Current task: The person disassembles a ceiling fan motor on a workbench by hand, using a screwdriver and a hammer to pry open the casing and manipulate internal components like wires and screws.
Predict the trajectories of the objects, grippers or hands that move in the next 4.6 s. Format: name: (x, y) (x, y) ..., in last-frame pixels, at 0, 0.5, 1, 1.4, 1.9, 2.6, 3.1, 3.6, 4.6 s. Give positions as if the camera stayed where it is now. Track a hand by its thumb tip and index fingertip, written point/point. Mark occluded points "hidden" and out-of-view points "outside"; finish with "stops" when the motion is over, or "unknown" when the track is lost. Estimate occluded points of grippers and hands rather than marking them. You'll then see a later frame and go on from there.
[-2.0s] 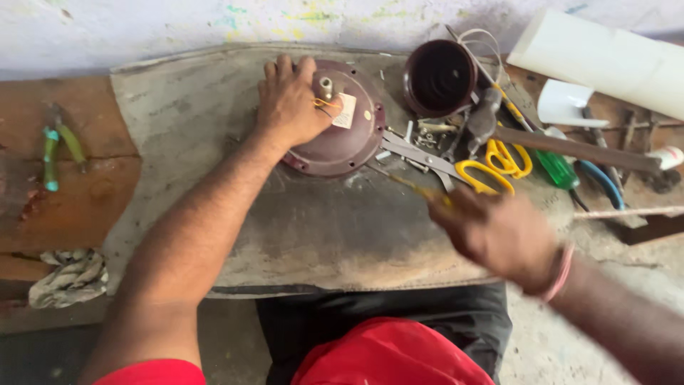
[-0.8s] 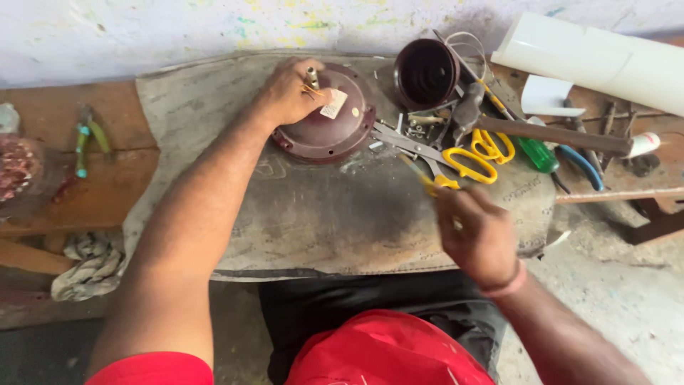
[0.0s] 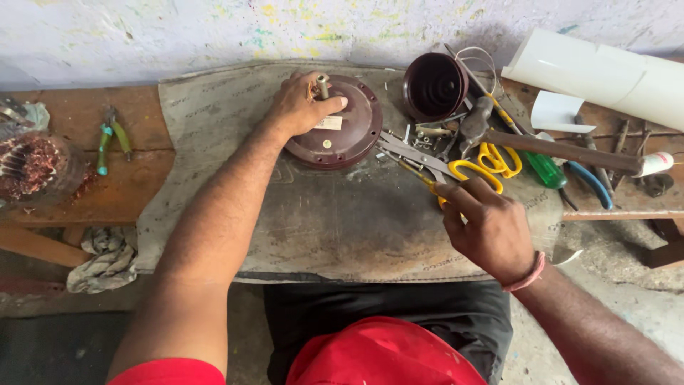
yellow-handled screwdriver: (439, 189) (432, 180) (400, 146) (383, 139) (417, 169) (411, 169) (376, 159) (463, 166) (473, 155)
long metal bolt: hidden hidden hidden hidden hidden hidden hidden (266, 132) (253, 115)
left hand: (343, 103)/(326, 81) (346, 105)/(326, 81) (348, 113)/(326, 84) (346, 117)/(324, 87) (345, 116)/(325, 93) (341, 112)/(335, 79) (354, 115)/(339, 79) (235, 104)/(238, 90) (247, 123)/(243, 121)
right hand: (450, 203)/(438, 187) (432, 196)/(429, 187) (430, 145)/(398, 144) (421, 126)/(386, 136) (439, 192)/(420, 175) (432, 179)/(410, 170) (418, 151)/(393, 160) (473, 179)/(468, 158) (484, 183)/(477, 176)

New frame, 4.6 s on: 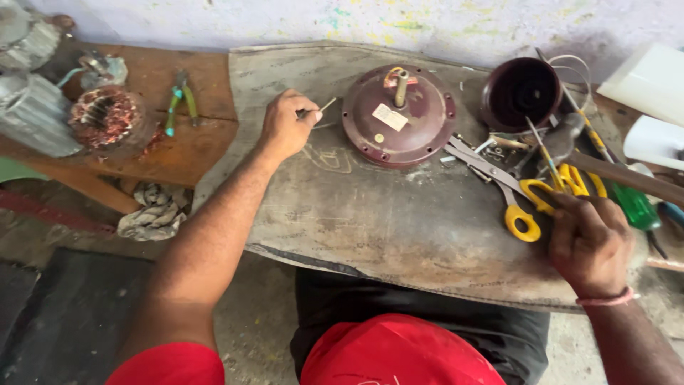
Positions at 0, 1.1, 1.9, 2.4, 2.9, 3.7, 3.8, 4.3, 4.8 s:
long metal bolt: (325, 106) hidden hidden (282, 122) (282, 122) (313, 97) (319, 104) outside hidden
short metal screw: hidden hidden hidden (269, 132) (269, 132) (212, 75) (203, 66) (149, 12) hidden
left hand: (317, 114)/(315, 110) (296, 123)/(294, 117) (290, 124)/(292, 120) (226, 76)/(170, 31) (293, 92)/(289, 85) (307, 94)/(308, 92) (316, 98)/(317, 94) outside (310, 113)/(293, 83)

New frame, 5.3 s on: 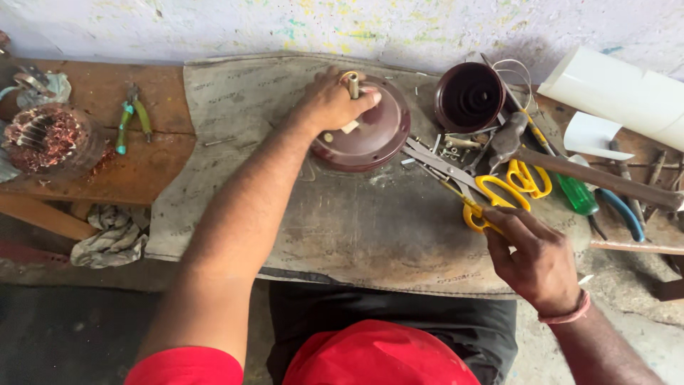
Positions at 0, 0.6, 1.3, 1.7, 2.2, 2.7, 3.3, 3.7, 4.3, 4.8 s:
maroon ceiling fan motor: (358, 122) (363, 126) (358, 133) stops
yellow-handled screwdriver: (473, 206) (462, 203) (425, 160) (432, 158) (456, 189) (455, 190) (448, 159) (455, 177) (453, 216) (469, 199)
left hand: (381, 98)/(366, 79) (383, 113)/(385, 87) (381, 122)/(381, 94) (380, 125)/(379, 98) (380, 128)/(381, 101) (372, 123)/(374, 96) (377, 130)/(381, 102) (376, 128)/(382, 101) (371, 124)/(377, 97) (375, 117)/(364, 88)
right hand: (492, 229)/(489, 210) (475, 222)/(470, 207) (460, 171)/(442, 166) (470, 167)/(443, 156) (489, 213)/(469, 196) (469, 216)/(454, 192) (474, 170)/(461, 157) (477, 190)/(476, 186) (459, 230)/(455, 226) (486, 212)/(484, 211)

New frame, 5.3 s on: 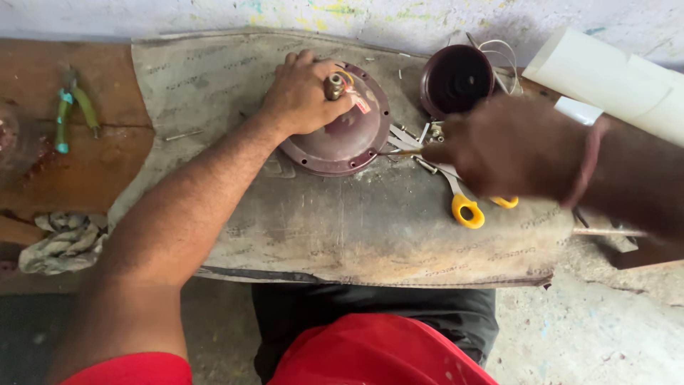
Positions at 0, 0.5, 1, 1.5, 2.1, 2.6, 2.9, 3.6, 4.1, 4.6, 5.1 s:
yellow-handled screwdriver: (427, 152) (436, 158) (430, 168) (429, 215) (435, 185) (454, 163) (443, 154) (421, 142) (448, 192) (435, 210) (452, 192)
left hand: (348, 106)/(339, 71) (352, 118)/(343, 79) (349, 118)/(342, 79) (345, 111)/(339, 78) (349, 112)/(355, 94) (353, 105)/(336, 66) (352, 106)/(338, 67) (353, 119)/(343, 78) (350, 118)/(344, 80) (350, 114)/(358, 74) (348, 99)/(330, 61)
right hand: (458, 157)/(424, 151) (468, 183)/(432, 165) (469, 202)/(453, 183) (443, 244)/(434, 226) (461, 196)/(460, 197) (472, 181)/(468, 171) (459, 166)/(436, 153) (463, 158)/(448, 146) (466, 213)/(446, 200) (451, 226)/(440, 215) (462, 210)/(454, 204)

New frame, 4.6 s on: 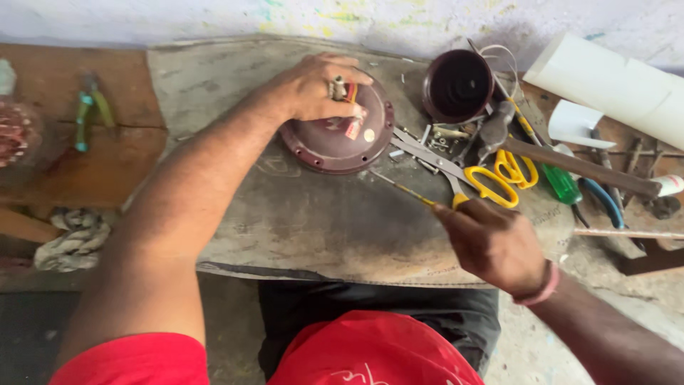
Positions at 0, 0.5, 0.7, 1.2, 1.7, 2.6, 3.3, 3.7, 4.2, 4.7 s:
yellow-handled screwdriver: (436, 206) (452, 188) (450, 179) (427, 142) (428, 159) (433, 209) (453, 182) (431, 133) (429, 137) (456, 167)
left hand: (354, 114)/(363, 76) (353, 100)/(336, 64) (355, 101)/(339, 66) (353, 113)/(341, 74) (353, 120)/(342, 75) (351, 102)/(344, 69) (354, 105)/(336, 63) (354, 110)/(343, 71) (354, 120)/(345, 80) (353, 117)/(346, 79)
right hand: (452, 222)/(441, 211) (462, 206)/(454, 200) (472, 199)/(451, 184) (450, 152)/(422, 142) (469, 183)/(430, 165) (445, 236)/(433, 212) (464, 196)/(450, 184) (461, 151)/(435, 133) (469, 165)/(426, 150) (475, 198)/(450, 175)

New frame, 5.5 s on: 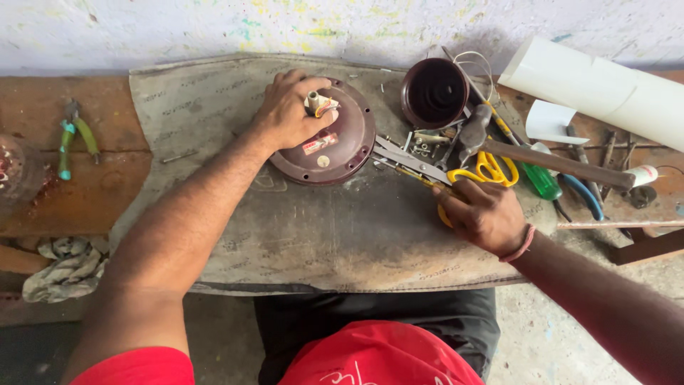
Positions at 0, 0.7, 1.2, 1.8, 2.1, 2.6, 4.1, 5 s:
yellow-handled screwdriver: (433, 186) (436, 185) (436, 184) (452, 179) (453, 181) (453, 181) (448, 187) (453, 187)
left hand: (332, 116)/(328, 84) (327, 114)/(323, 84) (324, 114)/(319, 82) (331, 118)/(307, 76) (328, 118)/(315, 82) (218, 74)/(217, 54) (252, 157)/(254, 145) (333, 186)/(329, 176)
right hand: (453, 209)/(434, 189) (438, 190)/(450, 196) (437, 189)/(451, 193) (454, 188)/(465, 185) (456, 191)/(465, 185) stops

